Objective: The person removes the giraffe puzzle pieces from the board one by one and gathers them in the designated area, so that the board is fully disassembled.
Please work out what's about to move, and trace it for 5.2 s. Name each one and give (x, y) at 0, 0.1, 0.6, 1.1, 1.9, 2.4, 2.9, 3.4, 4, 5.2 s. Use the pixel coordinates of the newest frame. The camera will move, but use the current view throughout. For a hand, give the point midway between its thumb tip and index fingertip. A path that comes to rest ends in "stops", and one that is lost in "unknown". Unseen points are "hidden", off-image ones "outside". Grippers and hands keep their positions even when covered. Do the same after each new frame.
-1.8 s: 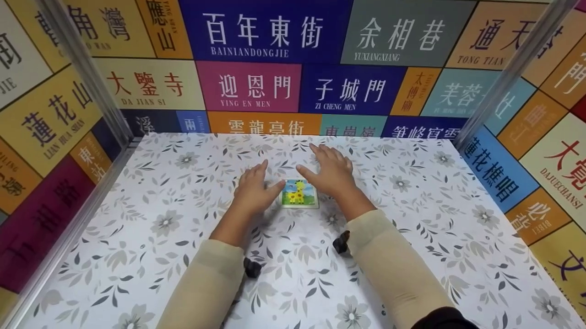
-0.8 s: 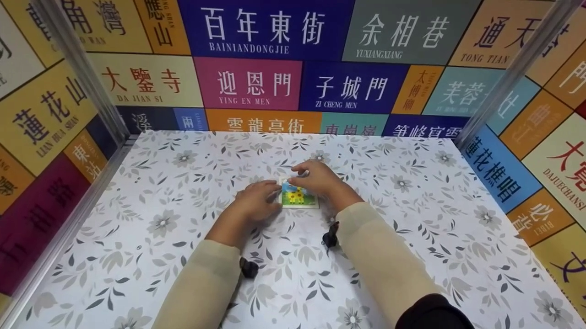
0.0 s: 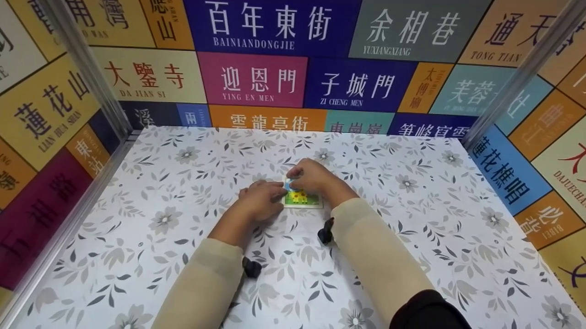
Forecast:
light blue sky corner puzzle piece: (288, 186) (287, 185) (287, 186) (288, 185) (292, 182) (310, 179) (323, 180) (330, 183) (330, 183) hidden
right hand: (295, 177) (295, 178) (294, 181) (294, 181) (300, 172) (319, 164) (333, 164) (341, 168) (340, 169) (302, 170)

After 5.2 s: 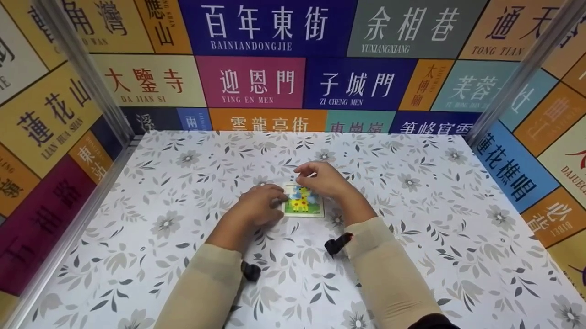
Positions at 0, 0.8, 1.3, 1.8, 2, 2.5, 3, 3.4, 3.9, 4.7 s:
giraffe head puzzle piece: (303, 191) (303, 191) (303, 191) (298, 194) (299, 192) (300, 192) (301, 190) (301, 189) (315, 179) (349, 180)
right hand: (303, 172) (303, 184) (302, 189) (302, 191) (302, 189) (303, 190) (306, 185) (307, 182) (323, 166) (358, 167)

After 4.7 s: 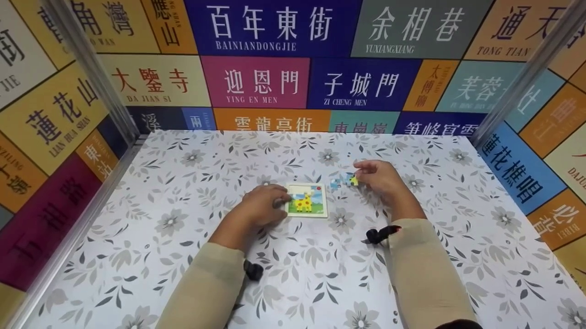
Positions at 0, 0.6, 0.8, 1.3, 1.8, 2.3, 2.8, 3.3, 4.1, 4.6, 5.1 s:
right hand: (361, 167) (361, 170) (359, 169) (344, 168) (331, 168) (313, 167) (320, 173) (321, 176) (319, 193) (318, 187) (320, 179)

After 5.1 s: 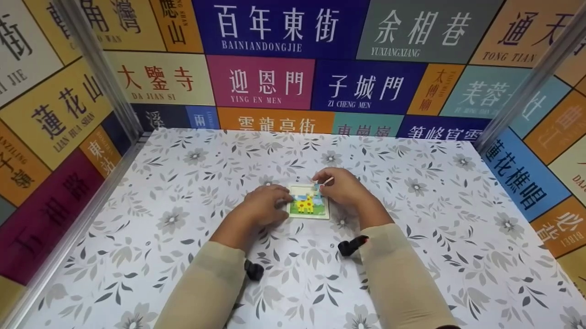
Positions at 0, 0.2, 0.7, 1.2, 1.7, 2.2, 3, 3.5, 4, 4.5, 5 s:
blue corner puzzle piece with red mark: (317, 187) (321, 183) (348, 175) (368, 177) (368, 187) stops
right hand: (323, 181) (327, 173) (356, 161) (377, 164) (376, 172) (376, 170) (376, 169) (369, 166) (335, 171) (302, 178) (301, 190)

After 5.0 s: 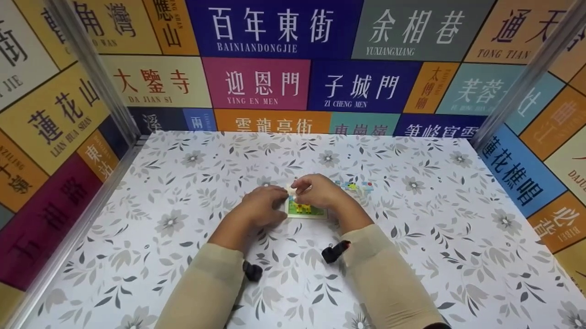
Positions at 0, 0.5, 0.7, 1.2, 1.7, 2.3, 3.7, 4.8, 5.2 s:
blue and green edge puzzle piece: (294, 201) (294, 201) (294, 200) (294, 200) (294, 198) (295, 197) (336, 194) (337, 197) hidden
right hand: (299, 190) (300, 196) (300, 197) (299, 196) (301, 191) (301, 190) (344, 180) (337, 179) (321, 184)

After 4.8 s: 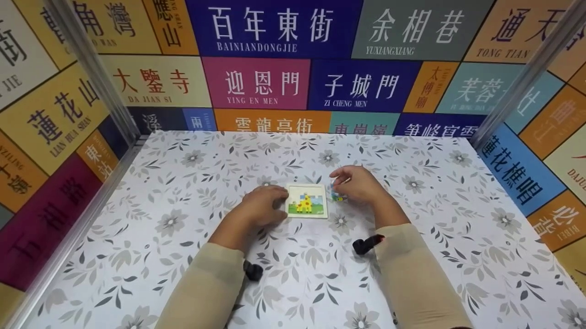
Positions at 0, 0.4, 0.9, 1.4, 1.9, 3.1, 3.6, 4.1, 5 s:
right hand: (338, 179) (321, 184) (309, 181) (312, 185) (311, 194) (312, 195) (311, 195) (313, 194) (321, 185)

